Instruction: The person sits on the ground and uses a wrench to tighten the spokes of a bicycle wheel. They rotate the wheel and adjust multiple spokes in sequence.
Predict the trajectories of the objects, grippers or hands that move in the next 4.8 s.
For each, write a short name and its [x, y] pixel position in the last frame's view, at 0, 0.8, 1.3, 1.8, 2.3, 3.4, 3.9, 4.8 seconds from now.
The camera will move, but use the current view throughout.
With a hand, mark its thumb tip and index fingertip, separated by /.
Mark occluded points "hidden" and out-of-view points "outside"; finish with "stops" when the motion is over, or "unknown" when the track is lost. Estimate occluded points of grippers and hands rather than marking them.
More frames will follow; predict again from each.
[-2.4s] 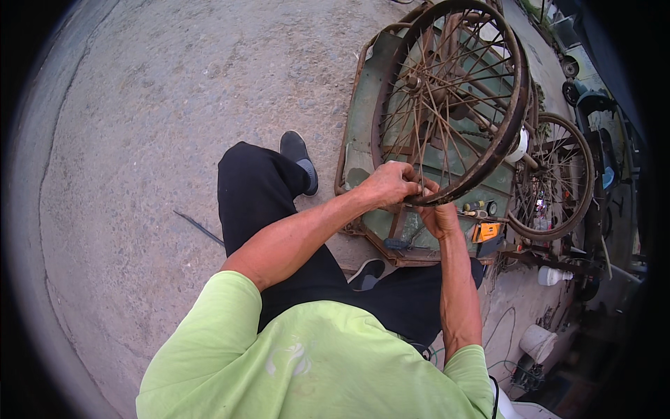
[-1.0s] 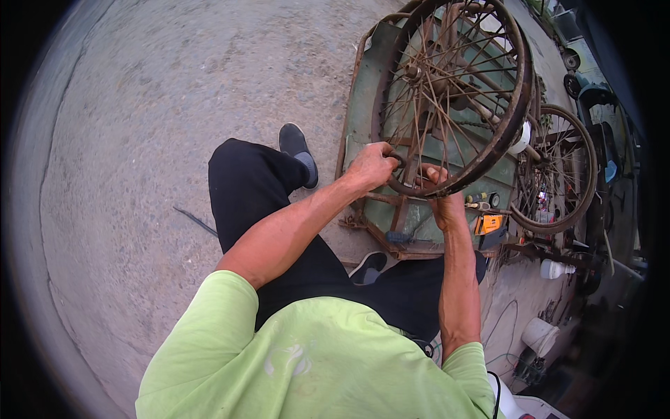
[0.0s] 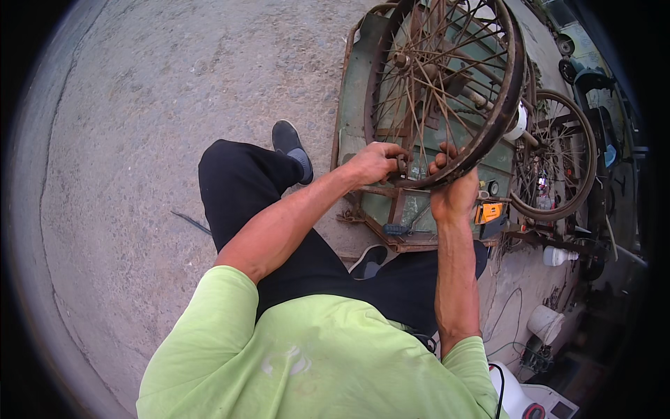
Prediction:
small round spoke wrench: [402, 164] [406, 165] [415, 170] [421, 168] [420, 169] [411, 166] [414, 167] [416, 170]
left hand: [402, 167]/[409, 160] [404, 171]/[414, 161] [424, 167]/[420, 170] [429, 163]/[430, 148] [430, 167]/[424, 160] [419, 169]/[408, 158] [414, 168]/[419, 163] [416, 175]/[406, 163]
right hand: [470, 150]/[446, 143] [468, 149]/[445, 144] [484, 138]/[458, 134] [489, 130]/[461, 128] [486, 133]/[458, 129] [472, 146]/[448, 139] [472, 140]/[450, 137] [475, 141]/[451, 137]

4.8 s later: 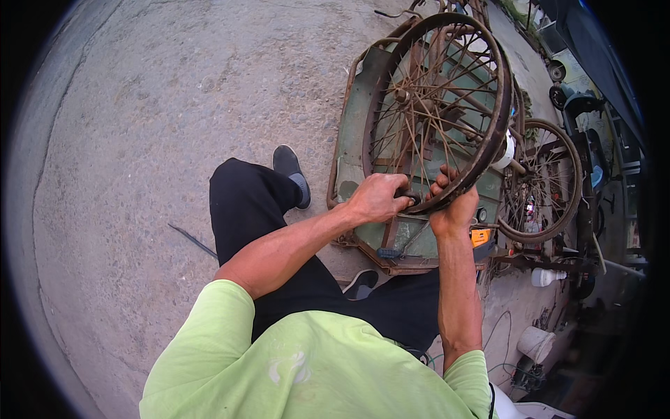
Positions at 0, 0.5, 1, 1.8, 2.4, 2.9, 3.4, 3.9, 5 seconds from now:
small round spoke wrench: [410, 197] [412, 197] [412, 197] [397, 193] [399, 192] [400, 194] [402, 191] [402, 193] [408, 194]
left hand: [410, 201]/[401, 191] [412, 199]/[404, 190] [411, 199]/[403, 190] [394, 193]/[402, 190] [395, 189]/[403, 185] [398, 194]/[399, 193] [397, 190]/[399, 188] [399, 190]/[401, 183] [414, 200]/[402, 187]

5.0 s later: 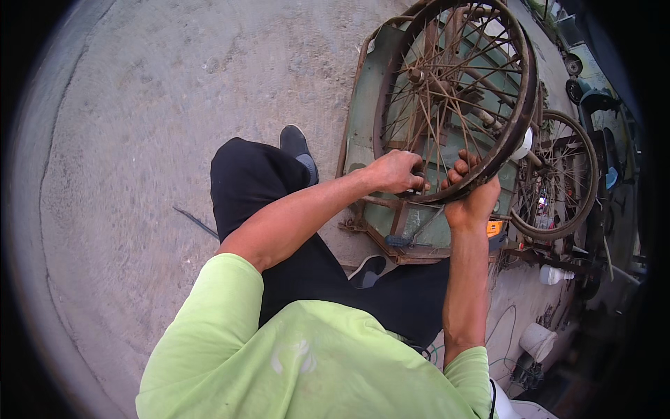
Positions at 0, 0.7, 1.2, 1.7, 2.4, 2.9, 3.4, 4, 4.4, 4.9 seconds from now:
small round spoke wrench: [420, 180] [419, 179] [421, 176] [413, 143] [404, 180] [407, 181] stops
left hand: [426, 187]/[414, 172] [422, 184]/[407, 173] [423, 188]/[416, 175] [414, 148]/[408, 152] [398, 181]/[405, 175] [400, 179]/[394, 174] [416, 180]/[403, 179] [421, 179]/[411, 177] [424, 180]/[402, 175] [416, 179]/[398, 171]
right hand: [487, 156]/[462, 152] [481, 158]/[460, 153] [490, 154]/[464, 150] [516, 100]/[515, 100] [512, 88]/[514, 89] [513, 89]/[513, 89] [513, 85]/[509, 86] [514, 82]/[510, 83] [514, 85]/[511, 84] [506, 94]/[510, 97]

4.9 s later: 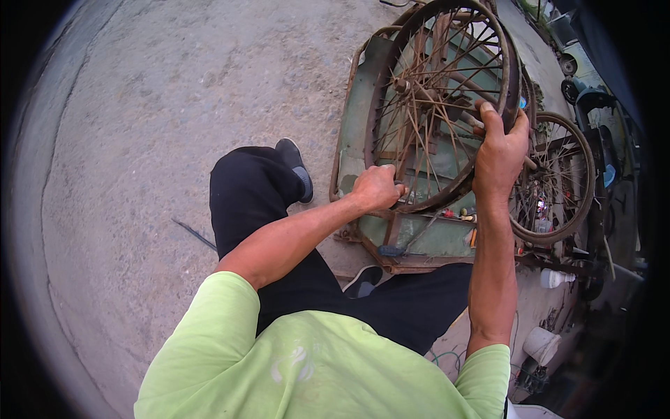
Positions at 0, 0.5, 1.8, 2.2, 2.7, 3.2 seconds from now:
left hand: [406, 188]/[387, 181] [405, 188]/[397, 187] [386, 183]/[391, 176] [392, 188]/[391, 182] [397, 186]/[395, 178] [404, 191]/[400, 182]
right hand: [488, 99]/[493, 101] [492, 86]/[495, 89] [501, 62]/[495, 69] stops

